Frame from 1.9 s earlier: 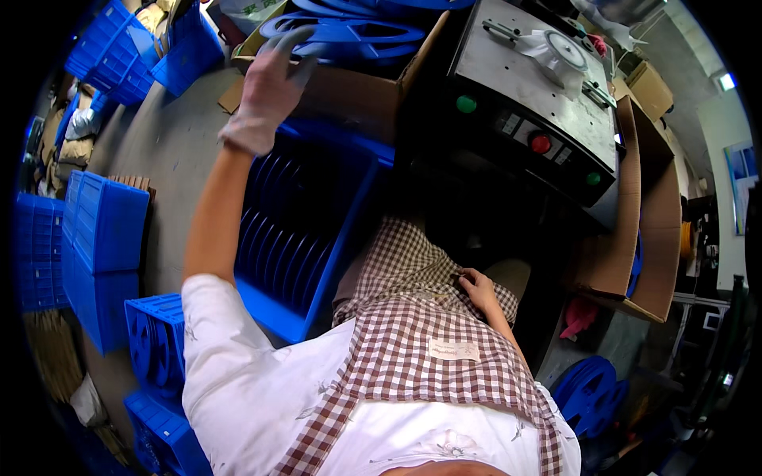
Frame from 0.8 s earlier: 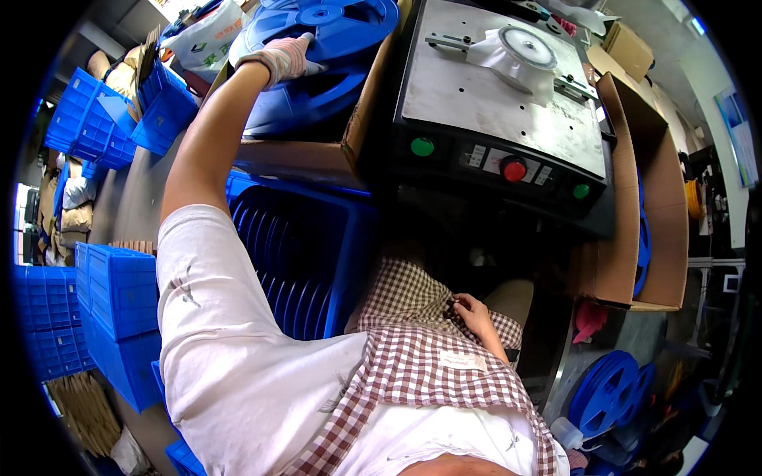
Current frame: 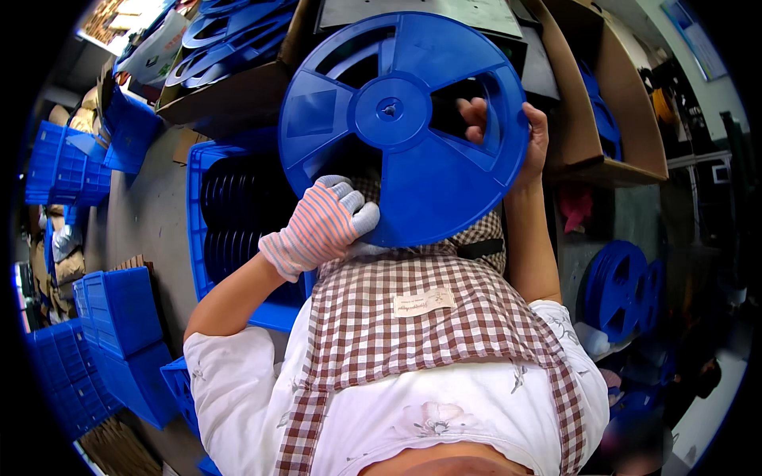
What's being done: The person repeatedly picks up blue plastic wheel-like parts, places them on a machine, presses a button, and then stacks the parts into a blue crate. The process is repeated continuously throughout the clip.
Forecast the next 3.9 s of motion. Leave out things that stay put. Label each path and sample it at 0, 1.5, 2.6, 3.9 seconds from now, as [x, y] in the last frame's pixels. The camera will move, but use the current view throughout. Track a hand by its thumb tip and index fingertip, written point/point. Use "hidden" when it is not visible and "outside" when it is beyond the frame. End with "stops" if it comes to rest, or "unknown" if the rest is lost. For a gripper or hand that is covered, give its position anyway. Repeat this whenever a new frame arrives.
blue plastic reel (two discs): [395, 119] [435, 126] [502, 118] [424, 104]
left hand: [381, 251]/[372, 208] [373, 137]/[400, 125] [447, 127]/[431, 88] [432, 118]/[426, 88]
right hand: [531, 104]/[485, 96] [552, 121]/[535, 110] [529, 141]/[495, 134] [445, 116]/[455, 89]

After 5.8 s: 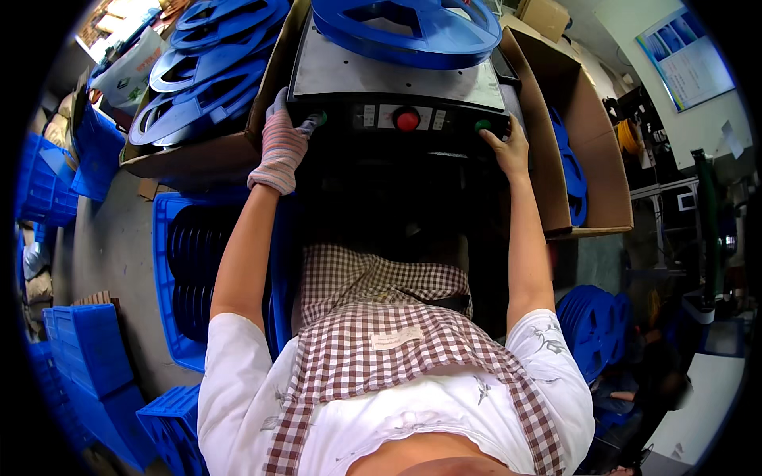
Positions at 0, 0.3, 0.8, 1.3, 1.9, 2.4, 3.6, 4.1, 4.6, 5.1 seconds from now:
blue plastic reel (two discs): [407, 21] [407, 21] [412, 12] [407, 13] [329, 69] [194, 260] [119, 334] [125, 353] [134, 349] [148, 357]
left hand: [310, 120]/[285, 86] [328, 102]/[309, 63] [375, 53]/[395, 19] [381, 31]/[393, 17] [241, 52]/[257, 39] [131, 281]/[134, 260] [174, 272]/[159, 275] [177, 279]/[162, 284] [187, 283]/[169, 288] [194, 302]/[174, 306]
right hand: [483, 131]/[503, 110] [502, 152]/[517, 139] [399, 278]/[398, 267] [401, 271]/[400, 261] [431, 248]/[427, 238] [242, 251]/[214, 233] [113, 294]/[102, 307] [106, 333]/[99, 323] [117, 335]/[112, 327] [196, 321]/[161, 327]

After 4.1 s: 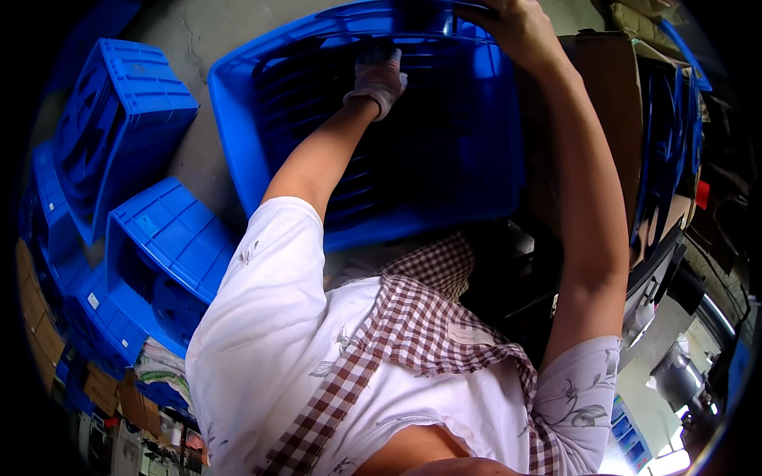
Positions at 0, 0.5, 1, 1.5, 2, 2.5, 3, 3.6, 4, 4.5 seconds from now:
blue plastic reel (two discs): [417, 19] [402, 27] [381, 40] [381, 40] hidden hidden hidden hidden hidden hidden
blue plastic reel (two discs): hidden hidden hidden hidden hidden [613, 114] [613, 114] [620, 133] [677, 181] [597, 202]
left hand: [404, 76]/[396, 57] [396, 85]/[388, 64] [386, 94]/[379, 70] [387, 75]/[372, 50] [464, 81]/[486, 61] [512, 58]/[552, 65] [320, 147]/[336, 129] [376, 170]/[395, 160] [447, 177]/[464, 172] [505, 158]/[524, 160]
right hand: [465, 14]/[466, 5] [436, 17]/[436, 10] [442, 120]/[446, 80] [477, 256]/[494, 233] [447, 283]/[463, 264] [562, 235]/[574, 218] [579, 92]/[605, 89] [556, 100]/[579, 91] [576, 133]/[590, 122] [539, 174]/[585, 160]

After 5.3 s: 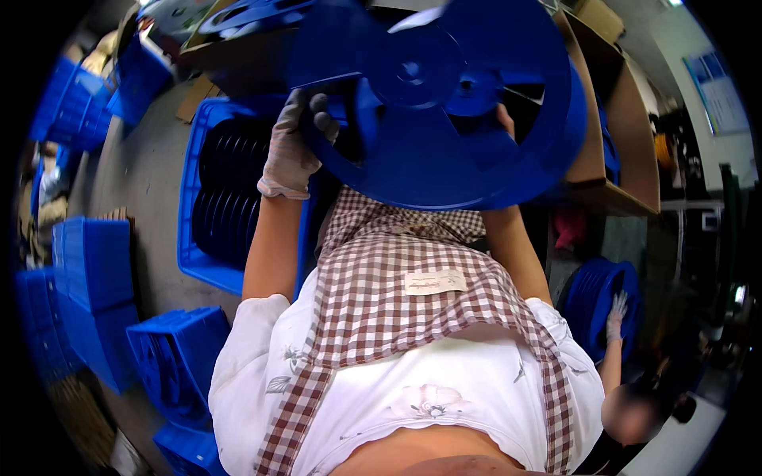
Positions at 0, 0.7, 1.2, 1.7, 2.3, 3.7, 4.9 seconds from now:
blue plastic reel (two discs): [435, 83] [480, 83] [424, 90] [413, 88] [408, 78] outside outside
left hand: [295, 101]/[305, 96] [448, 111]/[426, 72] [425, 106]/[411, 71] [414, 114]/[408, 82] [441, 108]/[418, 62] outside [357, 38]/[342, 4]
right hand: [514, 106]/[454, 85] [490, 99]/[482, 73] [445, 102]/[453, 73] [439, 97]/[447, 71] [438, 93]/[450, 62] outside [538, 82]/[561, 71]

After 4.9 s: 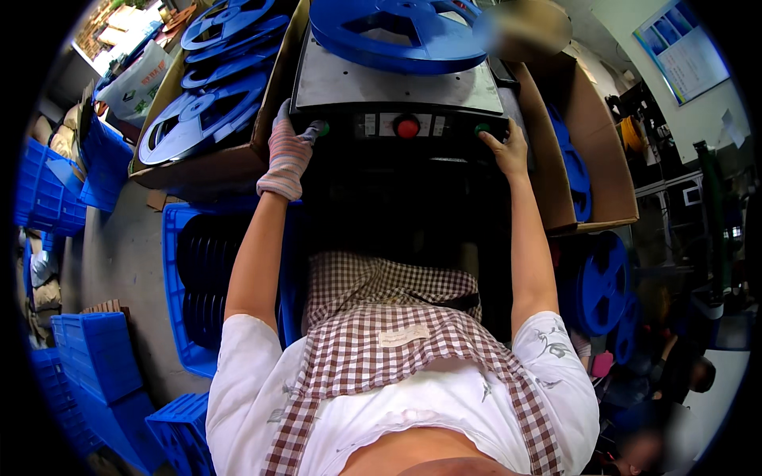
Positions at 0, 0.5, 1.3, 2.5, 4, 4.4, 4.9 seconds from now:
blue plastic reel (two discs): [402, 26] [402, 26] [402, 26] [402, 26] [124, 324] [223, 285] [234, 257]
blue plastic reel (two discs): [229, 21] [229, 21] [227, 27] [223, 169] [464, 277] [461, 268] [469, 252]
left hand: [311, 129]/[293, 97] [262, 92]/[258, 65] [235, 51]/[219, 41] [173, 184]/[182, 103] [73, 308]/[68, 285] [184, 245]/[181, 252] [225, 268]/[210, 259]
right hand: [480, 133]/[500, 114] [501, 135]/[507, 128] [558, 192]/[570, 194] [366, 260]/[385, 98] [541, 271]/[532, 236] [536, 256]/[527, 229] [539, 244]/[528, 217]

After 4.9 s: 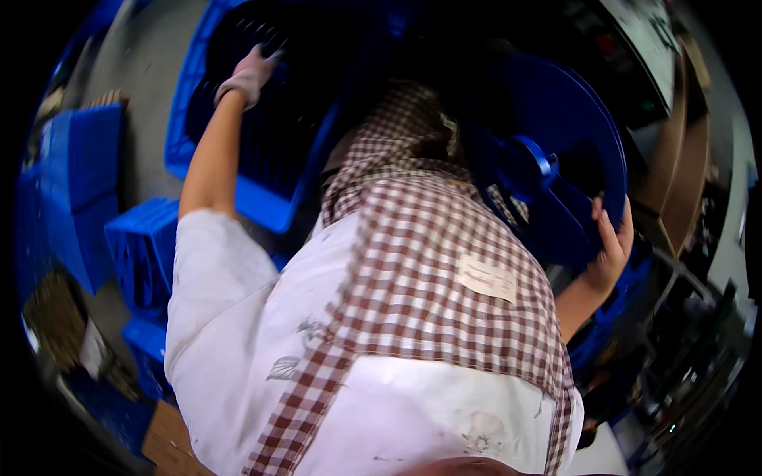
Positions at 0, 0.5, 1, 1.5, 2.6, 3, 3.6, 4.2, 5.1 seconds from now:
blue plastic reel (two discs): [542, 164] [568, 159] [580, 195] [615, 223] [585, 94] [543, 71] [581, 89] stops
left hand: [271, 56]/[258, 44] [459, 55]/[463, 30] [493, 114]/[498, 119] [541, 239]/[567, 249] [524, 119]/[532, 88] [508, 114]/[525, 85] [568, 129]/[571, 77] [574, 129]/[574, 73] [583, 124]/[579, 61]
right hand: [603, 212]/[607, 182] [662, 253]/[651, 199] [652, 286]/[647, 260] [620, 301]/[639, 272] [573, 173]/[627, 150] [521, 193]/[556, 143] [616, 141]/[630, 116] [604, 128]/[627, 106] [604, 125]/[626, 103]

